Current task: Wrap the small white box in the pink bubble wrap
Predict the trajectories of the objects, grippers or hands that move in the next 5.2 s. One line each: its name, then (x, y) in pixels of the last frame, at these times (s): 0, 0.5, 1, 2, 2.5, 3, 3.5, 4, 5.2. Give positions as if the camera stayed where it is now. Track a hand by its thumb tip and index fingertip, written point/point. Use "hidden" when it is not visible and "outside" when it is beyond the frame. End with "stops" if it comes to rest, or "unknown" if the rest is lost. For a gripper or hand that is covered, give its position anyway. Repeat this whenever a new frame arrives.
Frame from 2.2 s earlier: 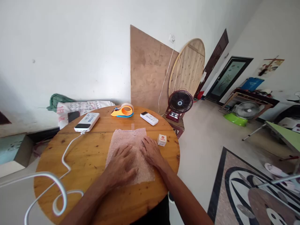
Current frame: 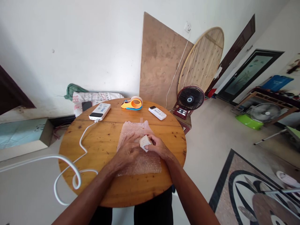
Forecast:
small white box with red logo: (146, 143) (141, 146) stops
pink bubble wrap sheet: (138, 148) (138, 148) (138, 148) (140, 149) (139, 148) (143, 138) (140, 135) (142, 140) (144, 139)
left hand: (134, 152)/(144, 145) (129, 144)/(135, 141) (130, 145)/(136, 138) (127, 180)/(133, 174) (129, 166)/(130, 169) (136, 136)/(136, 136) (139, 139)/(137, 141) (140, 143)/(138, 143) (139, 143)/(137, 145)
right hand: (145, 148)/(144, 142) (142, 154)/(142, 141) (143, 151)/(142, 136) (146, 150)/(144, 136) (152, 142)/(148, 133) (149, 140)/(149, 137) (147, 139)/(149, 141) (148, 142)/(151, 145) (148, 147)/(145, 146)

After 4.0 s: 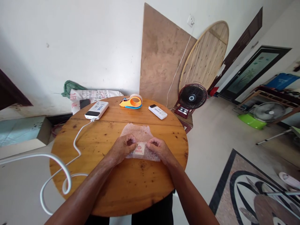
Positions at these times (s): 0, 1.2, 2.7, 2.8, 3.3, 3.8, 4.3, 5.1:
left hand: (138, 144)/(136, 145) (137, 144)/(135, 146) (138, 143)/(135, 146) (138, 143)/(135, 146) (138, 143)/(136, 143) (136, 143)/(136, 143) (136, 146)/(144, 146) (134, 143)/(136, 136)
right hand: (147, 144)/(150, 146) (147, 149)/(144, 148) (150, 145)/(149, 145) (150, 145)/(149, 145) (151, 144)/(151, 144) (152, 143)/(151, 144) (152, 142)/(151, 142) (138, 154)/(137, 152)

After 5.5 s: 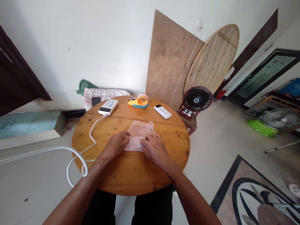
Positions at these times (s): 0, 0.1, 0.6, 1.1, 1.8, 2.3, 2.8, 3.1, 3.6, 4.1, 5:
pink bubble wrap sheet: (139, 137) (138, 137) (137, 137) (141, 136) (147, 134) (149, 140) (149, 140) (149, 140) (147, 138) (145, 136) (145, 136)
left hand: (127, 138)/(129, 136) (124, 137)/(126, 135) (126, 142)/(124, 145) (138, 138)/(134, 142) (143, 143)/(145, 145) (143, 145)/(145, 148) (143, 145)/(144, 150) (143, 145)/(144, 149) (143, 145)/(144, 149) (142, 145)/(146, 147) (144, 142)/(142, 141)
right hand: (144, 147)/(143, 146) (144, 146)/(143, 146) (144, 145)/(142, 145) (144, 145)/(140, 145) (150, 151)/(144, 140) (162, 144)/(162, 140) (159, 147)/(161, 147) (157, 147)/(159, 150) (155, 141)/(156, 146) (148, 143)/(144, 145) (147, 147)/(143, 143)

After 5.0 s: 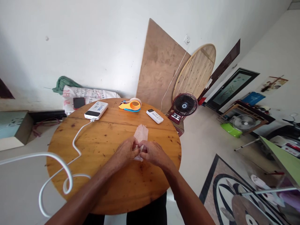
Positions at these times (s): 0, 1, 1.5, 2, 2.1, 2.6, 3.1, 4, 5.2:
pink bubble wrap sheet: (140, 142) (140, 145) (140, 143) (139, 141) (139, 141) (140, 140) (139, 146) (137, 153) (139, 147)
left hand: (139, 148)/(137, 147) (136, 150)/(142, 142) (136, 150)/(142, 146) (137, 150)/(142, 146) (136, 150)/(142, 146) (136, 151)/(142, 145) (135, 149)/(133, 137) (131, 159)/(137, 149) (139, 139)/(137, 142)
right hand: (143, 154)/(139, 149) (140, 132)/(138, 134) (146, 133)/(147, 136) (139, 132)/(142, 133) (139, 133)/(142, 134) (142, 132)/(145, 133) (140, 143)/(144, 143) (142, 159)/(139, 157) (142, 149)/(139, 141)

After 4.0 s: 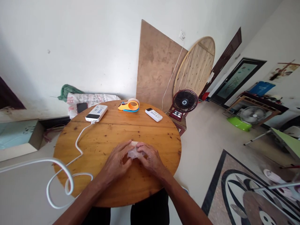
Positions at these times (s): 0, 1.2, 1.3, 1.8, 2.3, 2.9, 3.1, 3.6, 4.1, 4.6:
pink bubble wrap sheet: (135, 151) (137, 145) (137, 144) (137, 147) (137, 147) (137, 146) (136, 147) (135, 146) (137, 143) (137, 143)
left hand: (129, 157)/(134, 147) (136, 137)/(135, 141) (137, 137)/(136, 139) (139, 143)/(138, 139) (139, 142)/(138, 141) (139, 143)/(139, 141) (139, 142)/(138, 141) (138, 141)/(138, 142) (136, 139)/(137, 141) (136, 140)/(139, 138)
right hand: (138, 156)/(136, 155) (138, 147)/(137, 139) (138, 148)/(137, 138) (139, 146)/(136, 141) (138, 144)/(136, 142) (139, 144)/(136, 142) (139, 144)/(137, 140) (139, 145)/(137, 139) (136, 149)/(136, 141) (135, 148)/(136, 144)

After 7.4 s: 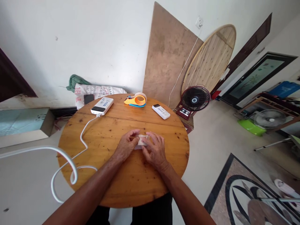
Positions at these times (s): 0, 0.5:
right hand: (144, 147)/(142, 140) (147, 146)/(148, 137)

